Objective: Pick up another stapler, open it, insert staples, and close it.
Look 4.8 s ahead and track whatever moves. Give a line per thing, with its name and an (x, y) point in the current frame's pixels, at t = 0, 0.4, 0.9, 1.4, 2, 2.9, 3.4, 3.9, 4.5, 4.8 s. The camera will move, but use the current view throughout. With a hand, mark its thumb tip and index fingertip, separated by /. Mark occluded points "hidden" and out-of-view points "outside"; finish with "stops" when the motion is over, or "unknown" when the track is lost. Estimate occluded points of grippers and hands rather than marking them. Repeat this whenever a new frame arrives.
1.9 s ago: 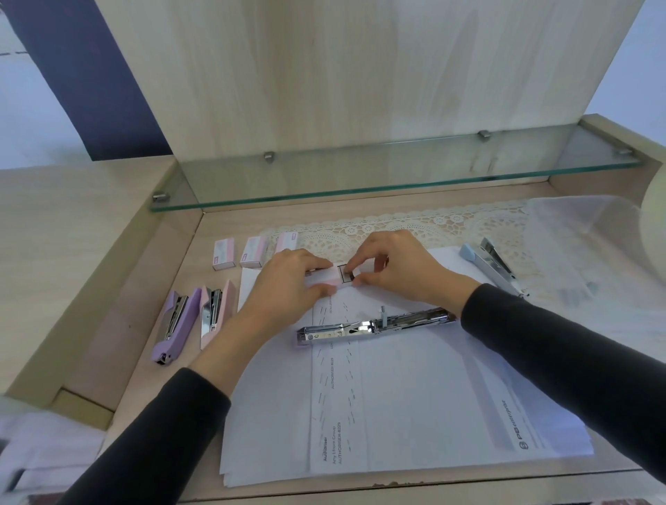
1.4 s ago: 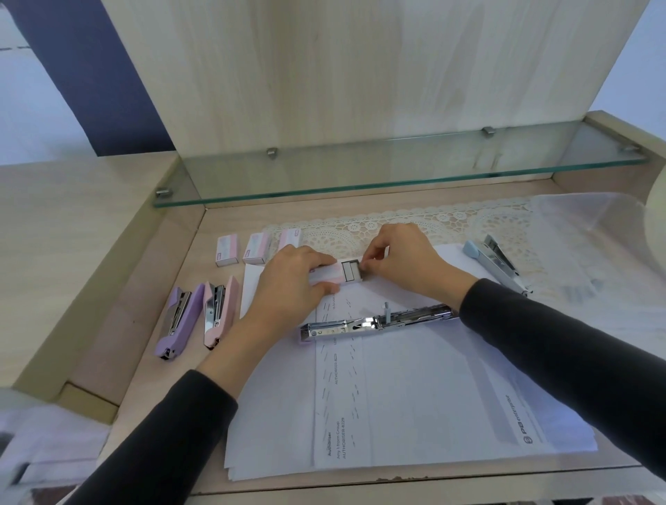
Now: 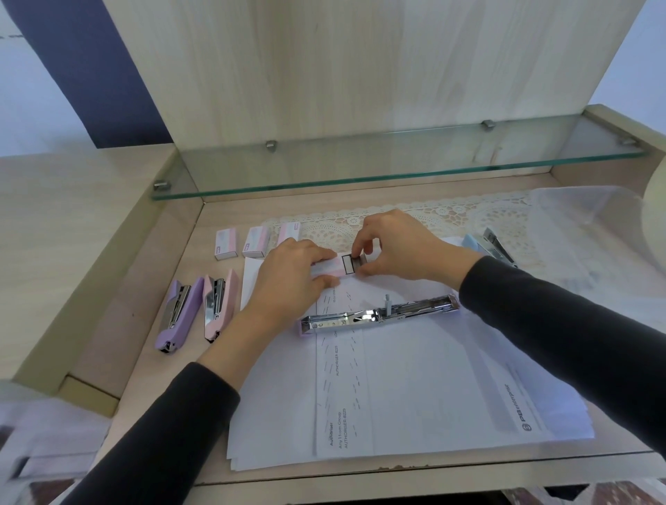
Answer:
small pink staple box: (333, 267) (333, 267) (333, 267) (334, 261) (332, 265) (331, 258) (326, 237) (323, 243) stops
strip of staples: hidden hidden (359, 261) (388, 249) (366, 256) (358, 244) (391, 242) (411, 257) (413, 307) (405, 307)
left hand: (339, 272)/(334, 245) (339, 272)/(334, 244) (339, 272)/(333, 246) (336, 265)/(332, 244) (338, 270)/(334, 246) (341, 261)/(337, 239) (336, 238)/(330, 222) (385, 294)/(374, 271) (368, 330)/(371, 313) (369, 329)/(370, 313)
right hand: (353, 267)/(350, 257) (355, 272)/(352, 259) (360, 269)/(362, 257) (390, 255)/(378, 252) (361, 263)/(349, 263) (349, 260)/(349, 255) (383, 258)/(377, 246) (415, 262)/(404, 257) (418, 303)/(404, 298) (410, 310)/(399, 303)

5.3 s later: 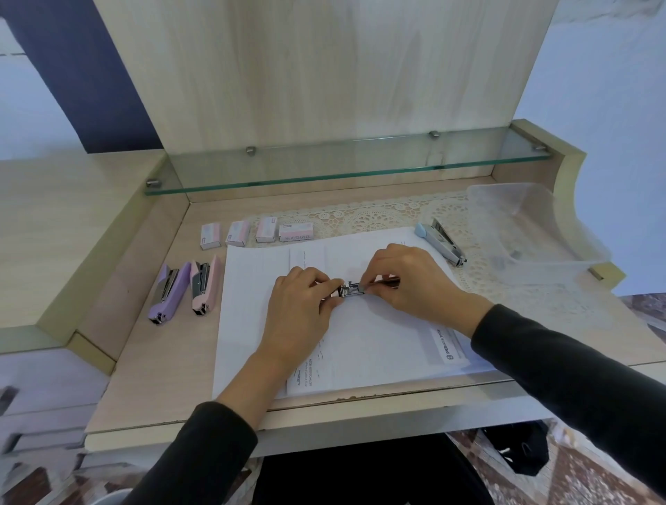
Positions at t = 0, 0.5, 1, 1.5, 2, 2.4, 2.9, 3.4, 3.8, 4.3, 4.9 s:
lilac and chrome stapler: (346, 289) (345, 288) (345, 288) (345, 288) (346, 288) (347, 288) (348, 289) (349, 288) (341, 290) (335, 286) (333, 281)
left hand: (334, 301)/(337, 287) (335, 300)/(335, 289) (335, 299)/(335, 289) (334, 299)/(334, 289) (336, 298)/(336, 287) (338, 299)/(338, 284) (335, 290)/(342, 271) (313, 299)/(357, 284) (318, 299)/(322, 269) (300, 292)/(303, 277) (343, 275)/(324, 245)
right hand: (369, 286)/(362, 286) (368, 287)/(359, 285) (368, 284)/(361, 285) (365, 295)/(356, 288) (391, 284)/(383, 281) (398, 287)/(385, 282) (395, 285)/(393, 285) (392, 289)/(385, 282) (390, 285)/(378, 272) (382, 278)/(384, 266) (357, 266)/(353, 262)

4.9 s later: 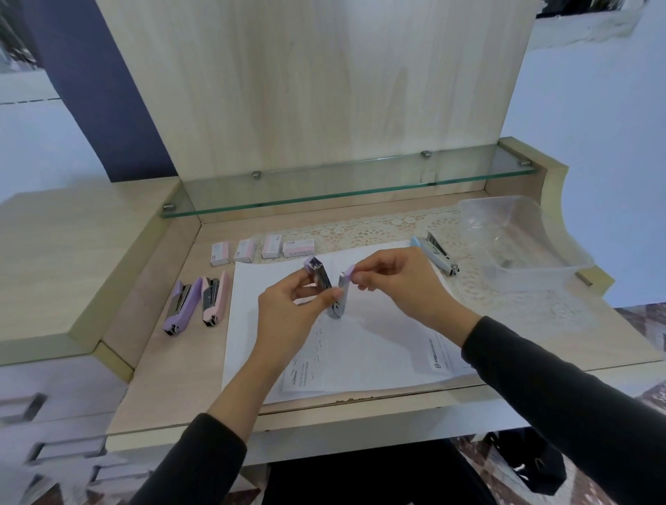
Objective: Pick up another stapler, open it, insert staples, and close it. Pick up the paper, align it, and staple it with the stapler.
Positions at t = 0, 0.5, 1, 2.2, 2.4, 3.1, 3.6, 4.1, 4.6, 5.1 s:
lilac and chrome stapler: (331, 292) (332, 285) (338, 293) (464, 260) (445, 255) (431, 259) (418, 249) (423, 244) stops
folded printed paper sheet: (360, 329) (360, 329) (360, 329) (353, 341) (357, 348) (364, 364) (364, 340) (374, 338) (379, 344) (369, 339)
left hand: (340, 285)/(322, 259) (337, 286)/(328, 256) (346, 304)/(344, 262) (412, 283)/(402, 245) (412, 282)/(404, 254) (404, 284)/(390, 261) (415, 259)/(395, 225) (418, 255)/(401, 224) (410, 252)/(405, 226) (390, 231)/(407, 218)
right hand: (353, 277)/(348, 273) (337, 297)/(329, 282) (340, 313)/(343, 294) (443, 240)/(438, 246) (428, 246)/(424, 244) (412, 257)/(415, 247) (399, 251)/(406, 248) (402, 249)/(436, 250) (405, 251)/(429, 256) (409, 256)/(430, 254)

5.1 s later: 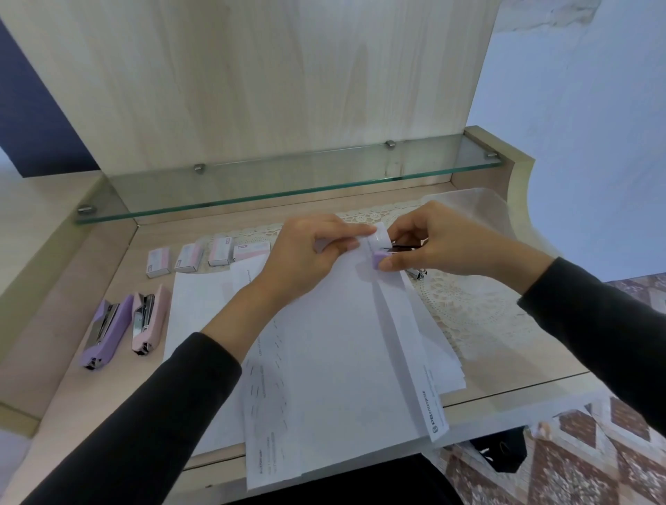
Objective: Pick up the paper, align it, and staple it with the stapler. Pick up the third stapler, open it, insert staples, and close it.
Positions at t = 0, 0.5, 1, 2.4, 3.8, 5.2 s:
lilac and chrome stapler: (392, 253) (393, 251) (389, 253) (383, 259) (401, 271) (378, 276)
folded printed paper sheet: (333, 354) (330, 352) (327, 353) (309, 360) (307, 358) (291, 370)
left hand: (351, 236)/(369, 221) (355, 235)/(371, 220) (350, 235)/(367, 222) (347, 242)/(365, 229) (362, 298)/(352, 265) (154, 270)/(173, 276)
right hand: (372, 265)/(396, 261) (371, 263)/(403, 261) (368, 264)/(397, 255) (368, 266)/(392, 263) (397, 278)/(410, 287) (363, 296)/(345, 294)

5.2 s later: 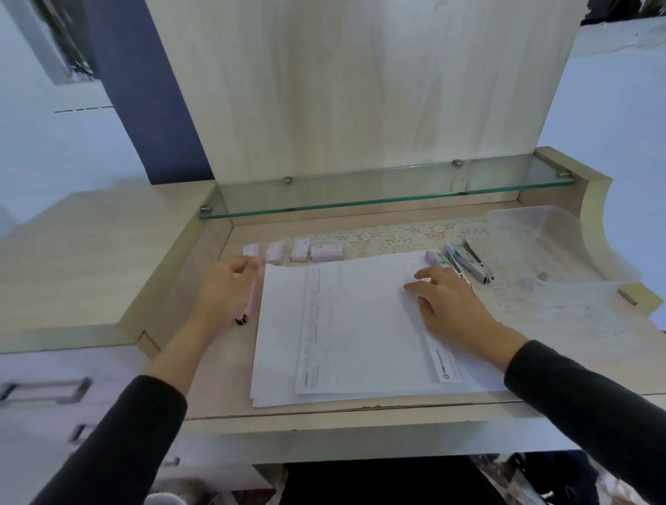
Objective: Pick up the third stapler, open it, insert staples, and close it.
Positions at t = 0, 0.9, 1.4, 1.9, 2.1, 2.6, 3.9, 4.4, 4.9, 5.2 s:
pink stapler: (250, 298) (251, 285) (275, 253) (374, 287) (383, 291) (389, 294) (377, 313) (400, 313) stops
left hand: (257, 257)/(268, 264) (261, 285)/(236, 298) (292, 269)/(278, 243) (389, 307)/(373, 268) (388, 290)/(386, 267) (400, 285)/(401, 271) (335, 320)/(336, 311) (396, 318)/(410, 310) (385, 315)/(414, 303) (399, 315)/(409, 306)
right hand: (426, 297)/(409, 295) (422, 300)/(409, 293) (420, 296)/(405, 284) (382, 290)/(382, 271) (395, 281)/(392, 273) (397, 279)/(388, 266) (423, 316)/(418, 299) stops

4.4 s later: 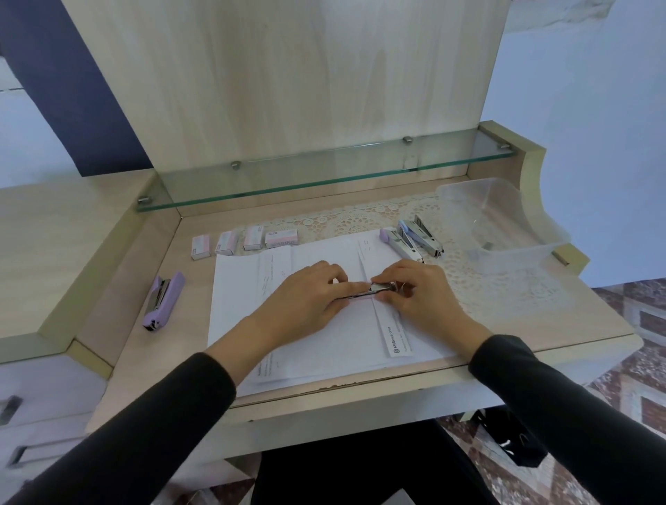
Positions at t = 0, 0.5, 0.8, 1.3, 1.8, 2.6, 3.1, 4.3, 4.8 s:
pink stapler: (354, 293) (357, 292) (357, 292) (357, 292) (353, 292) (345, 293) (336, 294) (328, 299) (327, 298)
left hand: (350, 298)/(365, 288) (342, 296)/(369, 281) (354, 295)/(365, 284) (354, 293)/(364, 287) (351, 295)/(361, 287) (342, 278)/(351, 265) (338, 303)/(339, 287) (329, 305)/(328, 291) (329, 305)/(326, 290)
right hand: (376, 294)/(373, 280) (375, 292)/(373, 281) (374, 292)/(371, 280) (373, 292)/(371, 282) (372, 293)/(372, 282) (373, 296)/(374, 286) (375, 291)/(368, 282) (352, 290)/(352, 292) (353, 290)/(355, 295)

